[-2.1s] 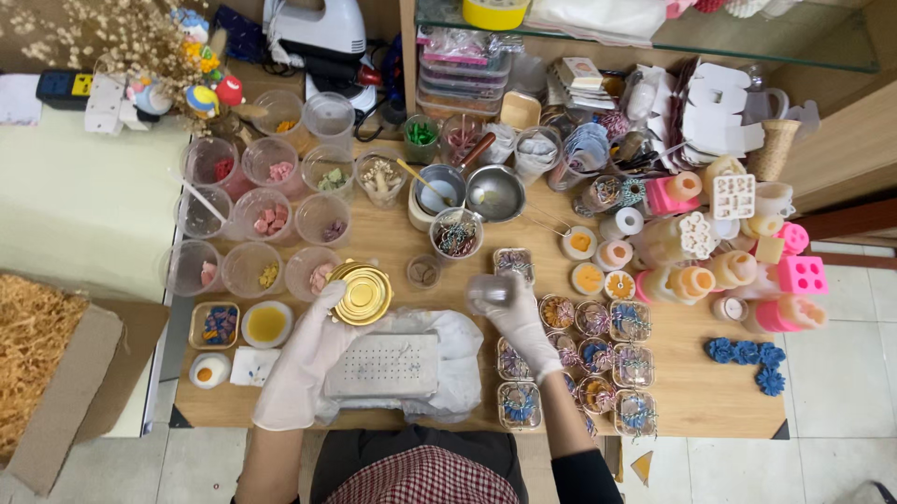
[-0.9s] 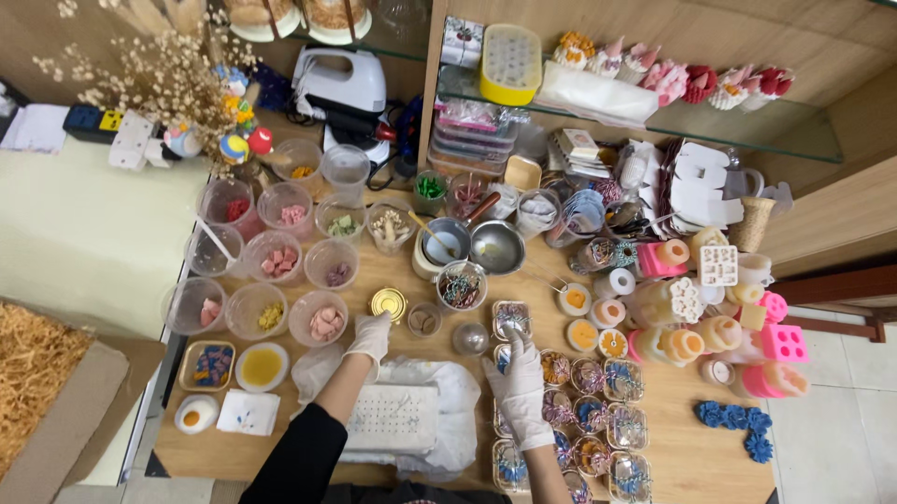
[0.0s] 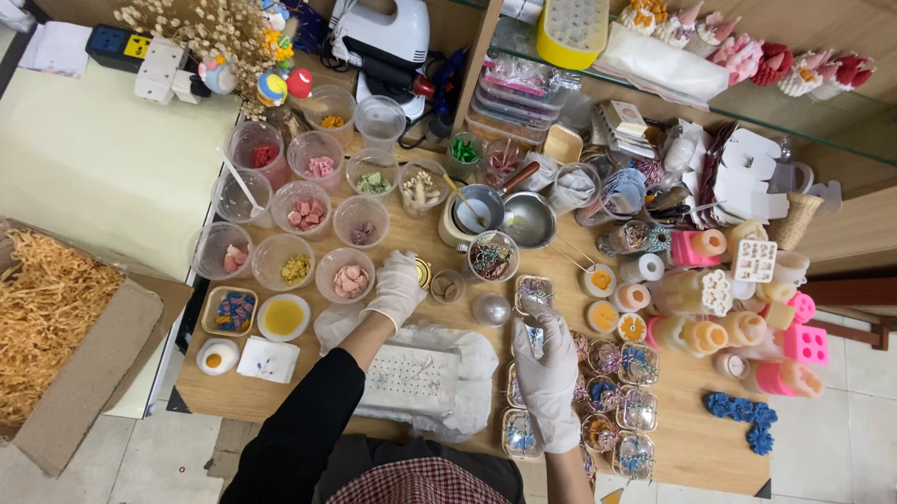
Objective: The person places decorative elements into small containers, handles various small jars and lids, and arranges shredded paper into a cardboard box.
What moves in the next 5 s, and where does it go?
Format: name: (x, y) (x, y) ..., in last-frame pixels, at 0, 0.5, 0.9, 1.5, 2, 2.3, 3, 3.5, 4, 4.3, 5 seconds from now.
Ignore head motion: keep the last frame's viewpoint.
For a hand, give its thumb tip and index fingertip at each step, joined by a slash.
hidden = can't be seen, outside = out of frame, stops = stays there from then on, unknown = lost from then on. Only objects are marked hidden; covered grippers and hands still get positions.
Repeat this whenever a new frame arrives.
gold round base: hidden (420, 264) (428, 249) (439, 326) (408, 385) (404, 376) (394, 384) (391, 397) stops
gold round base: hidden hidden hidden hidden hidden (409, 372) (429, 303) (405, 275) (398, 280) (401, 279) hidden
left hand: (420, 291)/(409, 258) (428, 286)/(405, 246) (434, 277)/(412, 228) (442, 361)/(432, 290) (418, 409)/(407, 351) (413, 399)/(403, 347) (411, 405)/(385, 352) (400, 431)/(390, 366) (395, 430)/(380, 363) (395, 427)/(384, 367) outside
right hand: (514, 323)/(528, 302) (494, 326)/(504, 308) (484, 336)/(495, 318) (460, 346)/(463, 334) (424, 401)/(429, 394) (426, 389)/(430, 383) (456, 293)/(451, 289) (419, 282)/(438, 268) (399, 300)/(404, 254) (403, 302)/(409, 257) (244, 303)/(225, 272)

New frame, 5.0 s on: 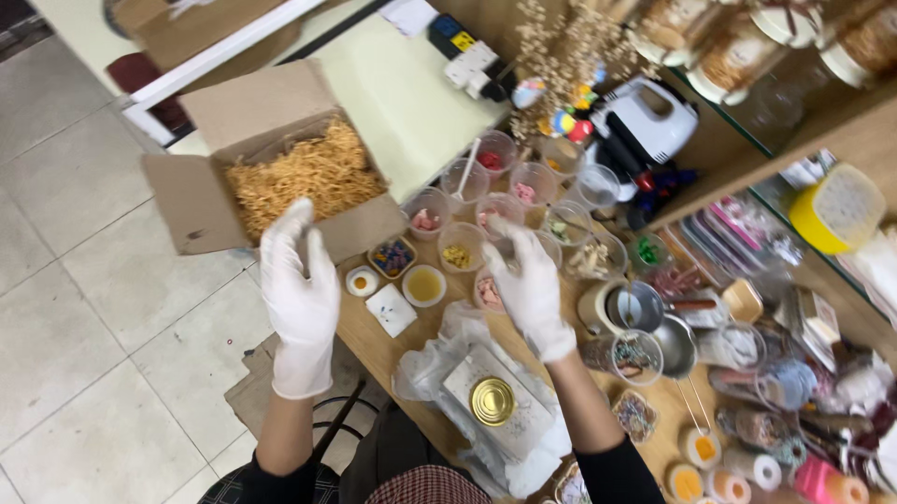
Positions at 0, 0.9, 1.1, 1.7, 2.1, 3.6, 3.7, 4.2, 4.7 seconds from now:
clump of shredded paper: hidden hidden (326, 170) (361, 171) (450, 128) (695, 272) (676, 302) (634, 405) (619, 402)
left hand: (321, 239)/(319, 214) (309, 208)/(262, 158) (322, 192)/(305, 172) (336, 202)/(325, 181) (314, 201)/(304, 185) (500, 289)/(504, 181) (588, 344)/(618, 236) (602, 376)/(632, 386) (629, 365)/(636, 397)
right hand: (487, 252)/(496, 224) (344, 181)/(347, 169) (338, 189)/(338, 131) (355, 171)/(349, 159) (457, 130)/(461, 116) (699, 271)/(702, 249) (678, 299)/(679, 275) (628, 419)/(655, 403) (651, 465)/(700, 420)

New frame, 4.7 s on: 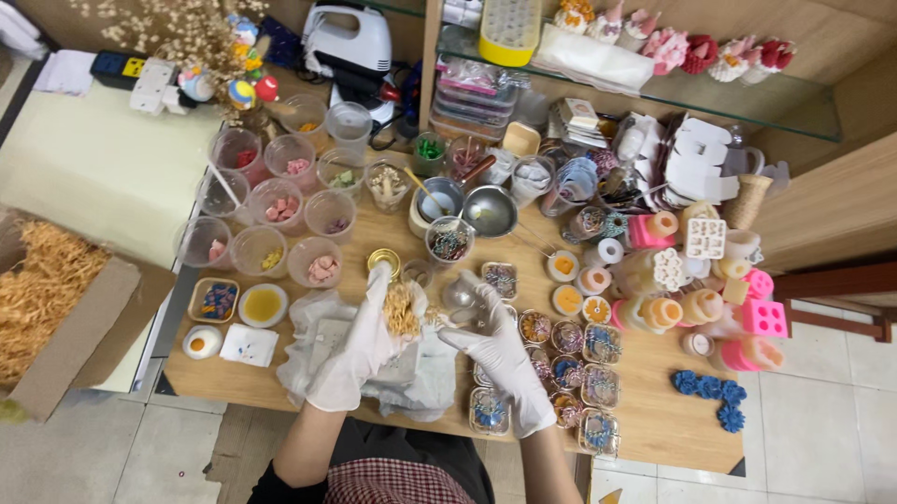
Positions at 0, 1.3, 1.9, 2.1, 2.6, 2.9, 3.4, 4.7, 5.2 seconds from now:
clump of shredded paper: (402, 308) (333, 374) (298, 380) (315, 384) (335, 390) (330, 395) (323, 380) (333, 408) (365, 381)
left hand: (388, 274)/(413, 294) (331, 356)/(351, 310) (288, 338)/(325, 308) (283, 334)/(340, 319) (306, 356)/(335, 323) (306, 351)/(349, 339) (315, 339)/(334, 351) (325, 377)/(363, 351) (311, 379)/(314, 358)
right hand: (438, 338)/(461, 274) (336, 389)/(350, 369) (291, 410)/(298, 381) (312, 407)/(324, 387) (340, 401)/(346, 381) (334, 406)/(341, 387) (327, 418)/(343, 398) (327, 424)/(352, 391) (364, 389)/(374, 375)

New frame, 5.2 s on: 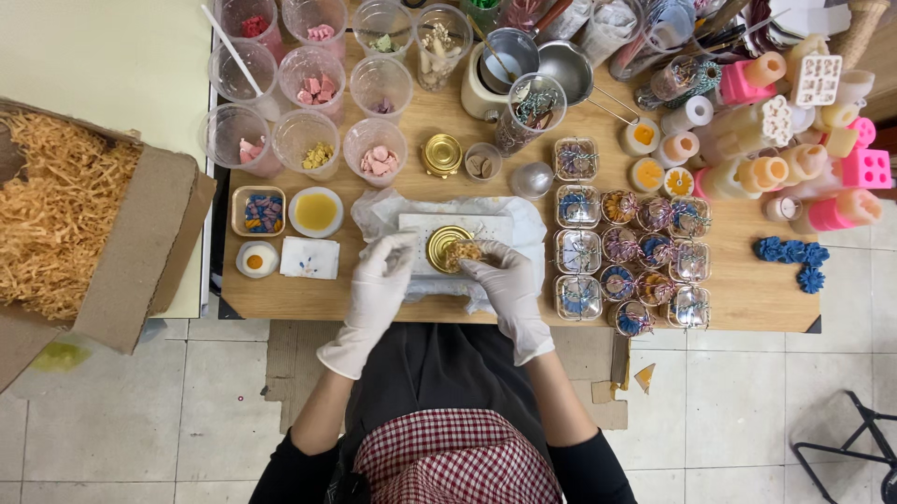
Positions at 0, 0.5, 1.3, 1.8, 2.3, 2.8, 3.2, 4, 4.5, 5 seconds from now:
left hand: (413, 254)/(413, 233) (445, 259)/(443, 246) (449, 271)/(447, 248) (446, 261)/(441, 240) (439, 261)/(445, 249) (441, 263)/(450, 246) (444, 258)/(443, 247) (449, 267)/(440, 250) (445, 273)/(428, 252) (443, 270)/(446, 257)

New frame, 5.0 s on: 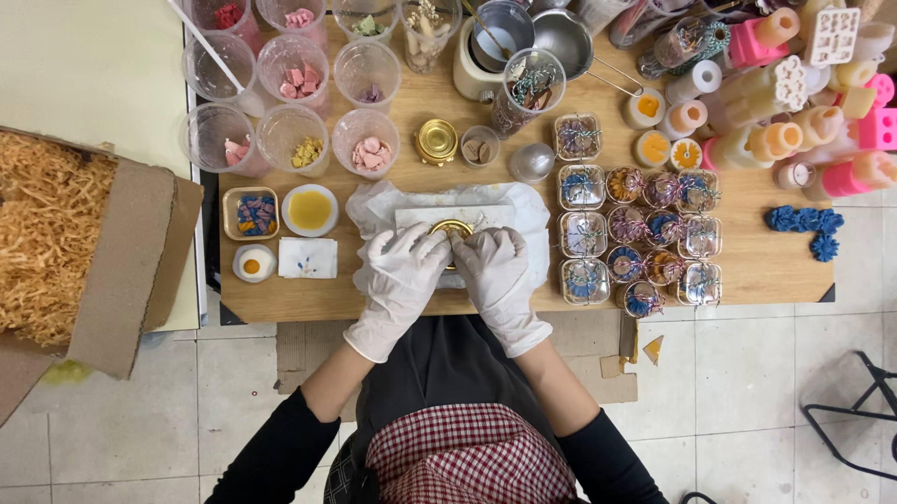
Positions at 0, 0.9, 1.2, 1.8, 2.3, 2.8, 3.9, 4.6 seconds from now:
clump of shredded paper: (453, 239) (452, 242) (454, 237) (452, 240) (457, 245) (452, 245) (470, 232) (470, 232)
left hand: (442, 259)/(444, 246) (448, 252)/(448, 231) (445, 253)/(451, 235) (446, 252)/(445, 242) (441, 256)/(439, 241) (447, 280)/(444, 257) (606, 79)/(583, 51) (794, 158)/(785, 144)
right hand: (459, 255)/(454, 237) (461, 248)/(460, 231) (460, 255)/(457, 242) (455, 253)/(460, 246) (478, 263)/(478, 242) (471, 271)/(462, 246) (579, 273)/(605, 259) (837, 268)/(886, 264)

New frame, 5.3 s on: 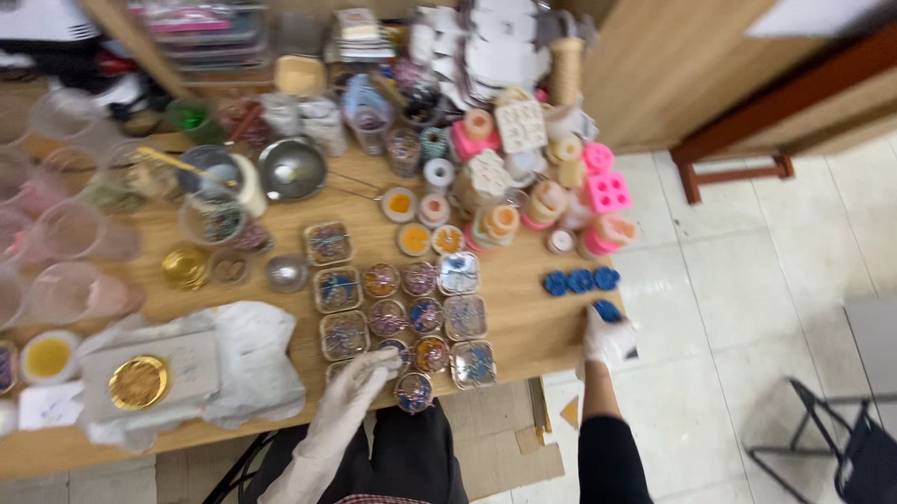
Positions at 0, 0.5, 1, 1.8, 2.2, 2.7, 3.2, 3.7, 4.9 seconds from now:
gold round base: (139, 382) (139, 382) (139, 382) (120, 402) (126, 399) (146, 386) (147, 382) (129, 379) (118, 390)
blue wax flower: (605, 311) (364, 346) (103, 410) (100, 406) (110, 402) (133, 389) (136, 383) (121, 381) (124, 404)
left hand: (381, 368)/(393, 354) (302, 437)/(304, 417) (108, 474)/(99, 471) (82, 438)/(49, 394) (118, 434)/(82, 379) (153, 412)/(119, 361) (156, 405)/(107, 352) (124, 404)/(99, 368) (121, 402)/(111, 393)
right hand: (590, 306)/(615, 317) (352, 372)/(364, 329) (107, 440)/(80, 393) (109, 438)/(96, 375) (149, 412)/(135, 362) (313, 269)/(316, 257) (235, 296)/(243, 293) (253, 271)/(253, 273) (172, 372)/(176, 367)

